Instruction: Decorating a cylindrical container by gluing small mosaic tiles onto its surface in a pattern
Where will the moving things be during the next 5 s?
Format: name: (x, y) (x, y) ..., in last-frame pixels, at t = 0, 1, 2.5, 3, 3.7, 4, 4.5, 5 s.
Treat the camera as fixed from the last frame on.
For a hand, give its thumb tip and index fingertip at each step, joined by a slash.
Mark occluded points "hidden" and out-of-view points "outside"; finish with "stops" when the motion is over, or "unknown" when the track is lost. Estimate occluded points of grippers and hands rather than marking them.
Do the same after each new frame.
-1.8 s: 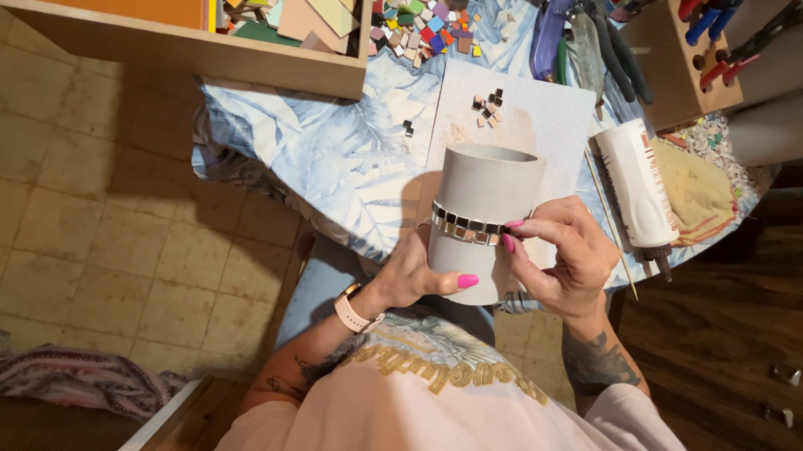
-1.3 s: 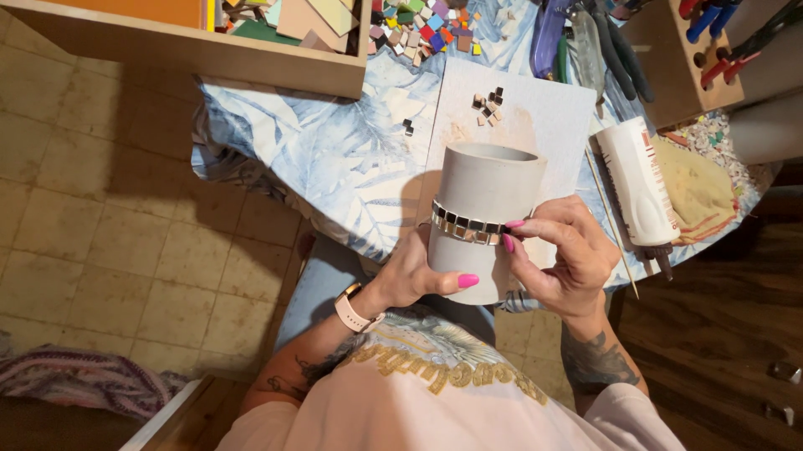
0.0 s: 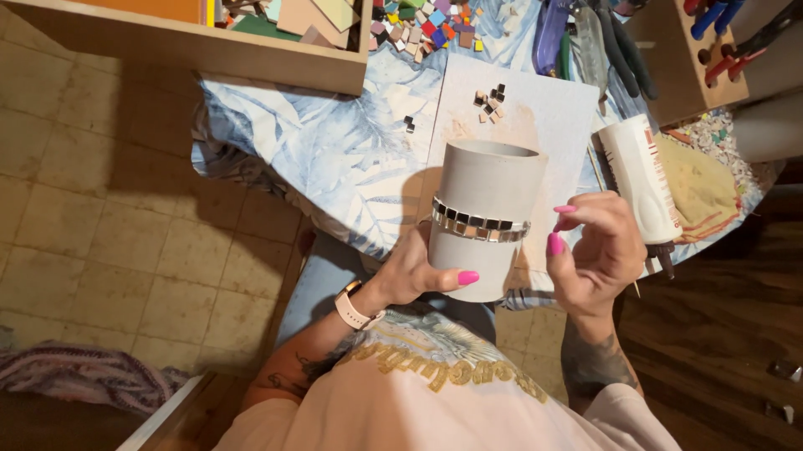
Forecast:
gray cylindrical container: (484, 220) (504, 237) (490, 216) stops
small black mosaic tile: (517, 227) (542, 245) (523, 223) (523, 223) (520, 221) (517, 220) stops
left hand: (488, 277)/(484, 231) (533, 309)/(460, 242) (499, 277)/(462, 229) (500, 278)/(465, 230) (499, 273)/(464, 222) stops
right hand: (546, 232)/(560, 211) (528, 284)/(536, 275) (506, 244)/(530, 261) (507, 240)/(526, 263) (503, 237)/(522, 256) (508, 236)/(521, 234) (509, 231)/(521, 224) (510, 227)/(519, 220)

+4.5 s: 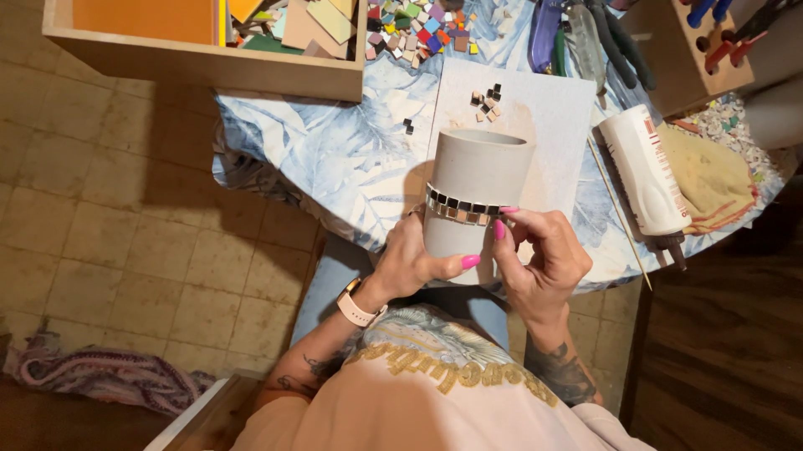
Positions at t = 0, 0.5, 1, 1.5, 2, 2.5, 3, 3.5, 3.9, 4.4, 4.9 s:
left hand: (487, 260)/(456, 216) (482, 260)/(454, 217) (483, 260)/(455, 216) (481, 262)/(453, 216) (482, 261)/(455, 218) (478, 265)/(455, 225) (493, 262)/(478, 219) (488, 260)/(475, 219) (488, 257)/(471, 218) stops

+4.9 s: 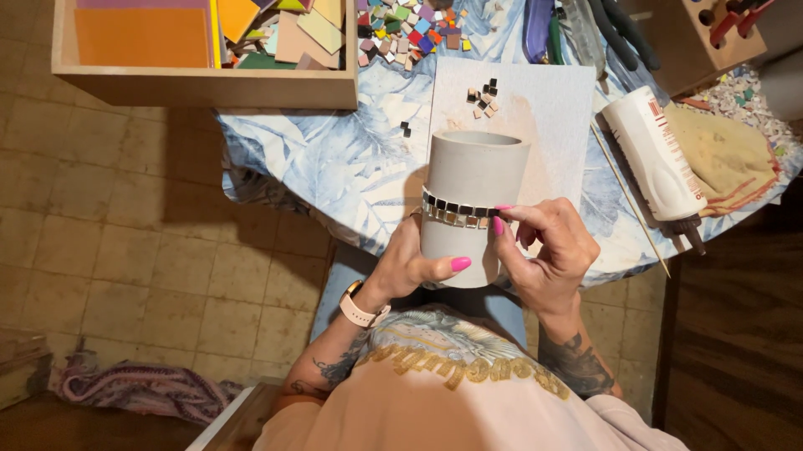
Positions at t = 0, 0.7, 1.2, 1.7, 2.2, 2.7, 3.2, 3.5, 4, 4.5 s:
right hand: (497, 217)/(508, 209) (495, 217)/(509, 211) (502, 225)/(504, 219) (502, 223)/(506, 217) (498, 221)/(500, 218) (496, 219)/(508, 215) (498, 218)/(510, 215) (504, 227)/(505, 224) (503, 222)/(502, 220) (551, 200)/(547, 199)

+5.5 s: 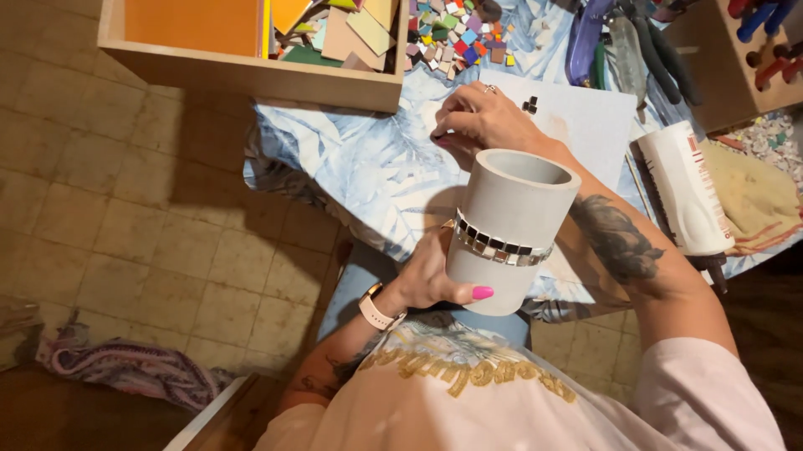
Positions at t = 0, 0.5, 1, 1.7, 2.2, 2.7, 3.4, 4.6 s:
small black mosaic tile: (526, 252) (514, 235) (509, 228) (511, 226) (522, 223) (511, 224) stops
small black mosaic tile: (435, 137) (595, 110) (579, 216) (538, 223) stops
left hand: (487, 291)/(494, 234) (480, 279)/(497, 226) (480, 279)/(499, 228) (498, 274)/(494, 230) (505, 266)/(498, 225) stops
right hand: (437, 143)/(436, 134) (586, 115)/(598, 105) (564, 219)/(578, 211) (530, 227)/(544, 222) (531, 234)/(545, 221) (533, 227)/(538, 221) stops

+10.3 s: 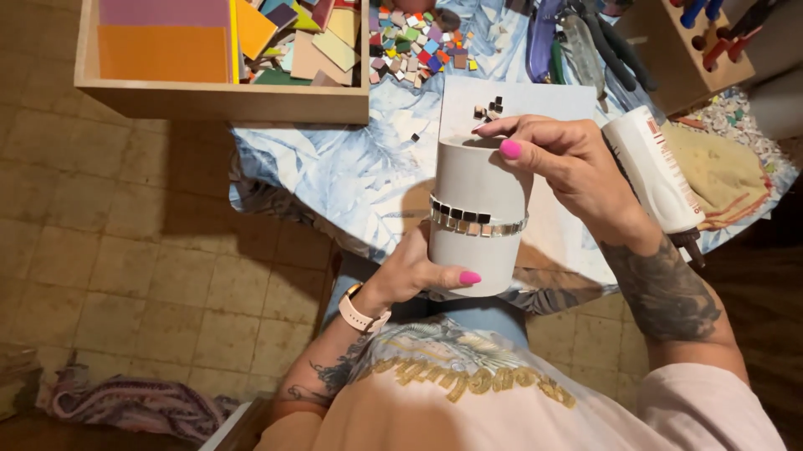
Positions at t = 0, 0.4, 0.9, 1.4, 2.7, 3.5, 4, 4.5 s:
gray cylindrical container: (479, 217) (487, 246) (486, 241) (471, 216) stops
small black mosaic tile: (470, 217) (478, 251) (476, 246) (465, 217) stops
small black mosaic tile: (484, 218) (491, 254) (491, 249) (478, 217) stops
small black mosaic tile: (414, 137) (414, 137) (420, 137) (533, 203) (487, 211) stops
left hand: (488, 281)/(486, 227) (489, 306)/(489, 261) (484, 301)/(477, 255) (467, 271)/(469, 236) (475, 264)/(465, 233) stops
right hand: (504, 146)/(506, 171) (457, 121)/(451, 109) (422, 130)/(432, 126) (541, 202)/(543, 204) (495, 215)/(501, 210) stops

